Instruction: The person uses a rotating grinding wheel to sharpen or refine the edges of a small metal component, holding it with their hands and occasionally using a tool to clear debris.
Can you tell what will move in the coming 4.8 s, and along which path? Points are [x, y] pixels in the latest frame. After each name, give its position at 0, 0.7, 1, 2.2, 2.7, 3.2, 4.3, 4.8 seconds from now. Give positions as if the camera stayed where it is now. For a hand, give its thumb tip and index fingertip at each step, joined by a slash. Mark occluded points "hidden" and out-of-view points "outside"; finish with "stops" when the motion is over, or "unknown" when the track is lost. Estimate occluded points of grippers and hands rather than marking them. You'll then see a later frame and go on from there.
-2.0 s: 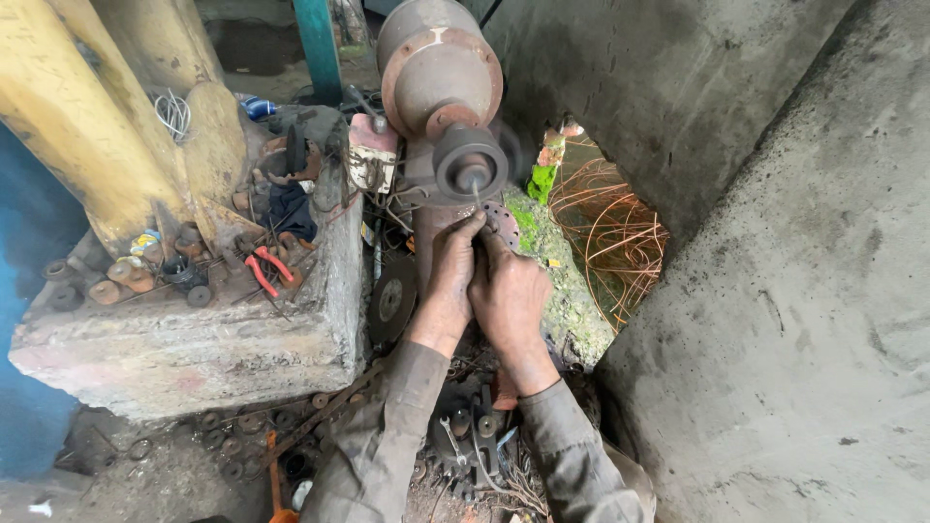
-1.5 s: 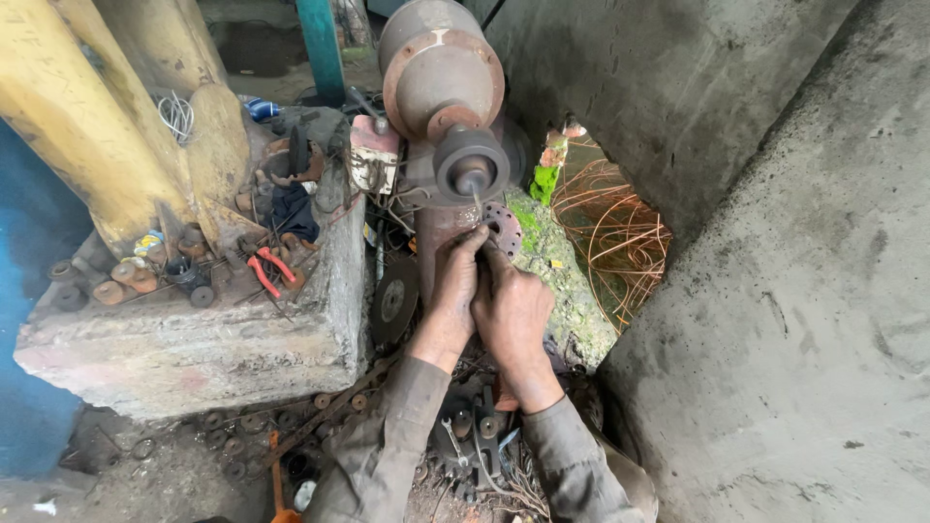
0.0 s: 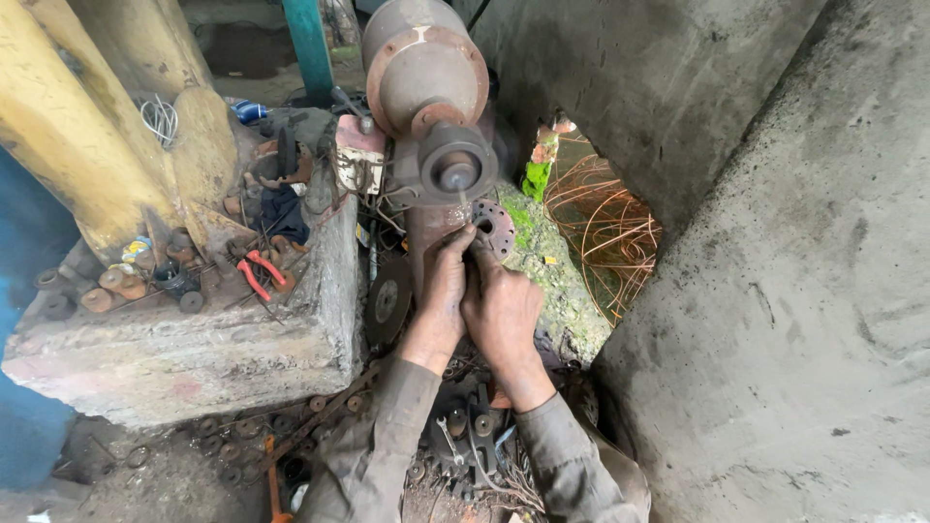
thin pointed metal rod: [465, 209] [465, 207] [465, 204] [469, 206] [471, 208] [483, 286] [554, 359] [477, 383]
left hand: [469, 227]/[477, 224] [468, 223]/[481, 223] [469, 218]/[478, 224] [472, 224]/[478, 223] [474, 224]/[489, 230] [490, 313]/[500, 327] [362, 158]/[349, 89] [321, 269]/[301, 238]
right hand: [474, 265]/[473, 240] [472, 264]/[472, 237] [472, 256]/[472, 234] [474, 261]/[474, 238] [480, 262]/[478, 241] [494, 348]/[500, 319] [568, 389]/[557, 378] [497, 413]/[490, 404]

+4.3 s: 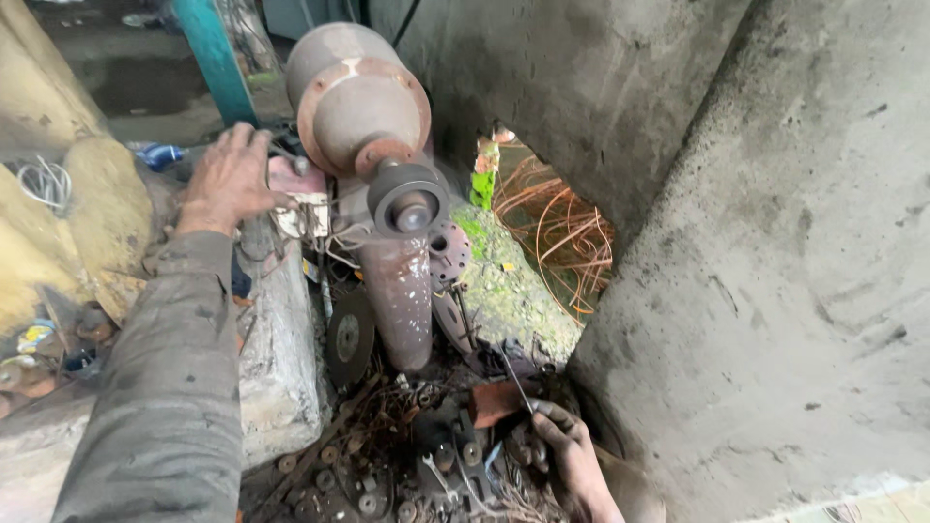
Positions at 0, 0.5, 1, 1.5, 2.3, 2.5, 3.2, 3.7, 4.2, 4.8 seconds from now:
thin pointed metal rod: [519, 388] [444, 425] [301, 464] [169, 495] outside outside outside [121, 503] [134, 492] [166, 506]
left hand: [290, 207]/[265, 136] [259, 332]/[231, 301] [325, 487]/[339, 489] [161, 494]/[171, 491] [110, 521]/[119, 521] outside outside [129, 501]/[145, 503] [139, 487]/[158, 488] [184, 496]/[185, 499]
right hand: [536, 417]/[524, 406] [469, 454]/[461, 445] [331, 501]/[328, 478] outside outside outside [300, 400]/[307, 394] [244, 311]/[260, 313] [252, 287]/[260, 294] [256, 411]/[252, 404]

